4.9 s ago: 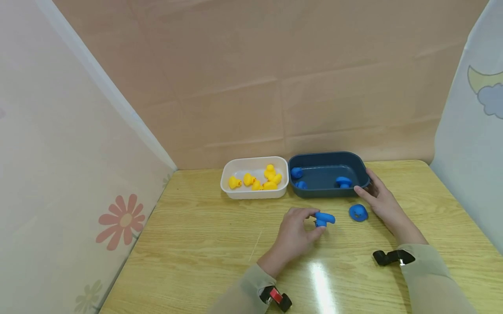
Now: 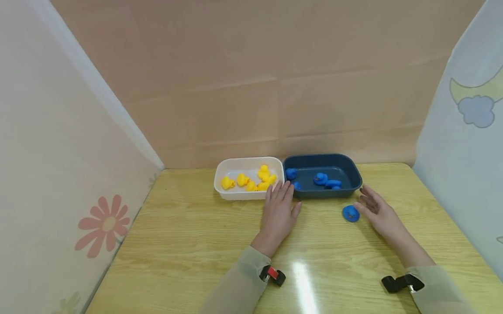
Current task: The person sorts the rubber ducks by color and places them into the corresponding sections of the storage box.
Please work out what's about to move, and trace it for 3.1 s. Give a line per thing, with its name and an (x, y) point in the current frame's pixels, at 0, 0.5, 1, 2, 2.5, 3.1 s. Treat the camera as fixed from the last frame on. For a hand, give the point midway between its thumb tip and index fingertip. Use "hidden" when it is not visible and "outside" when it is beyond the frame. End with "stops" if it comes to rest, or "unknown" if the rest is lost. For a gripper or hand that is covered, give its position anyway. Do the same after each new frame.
blue rubber duck: (351, 213) (351, 213) (351, 213) (352, 212) (353, 204) (346, 187)
right hand: (367, 194) (358, 210) (355, 214) (357, 214) (359, 205) (351, 187)

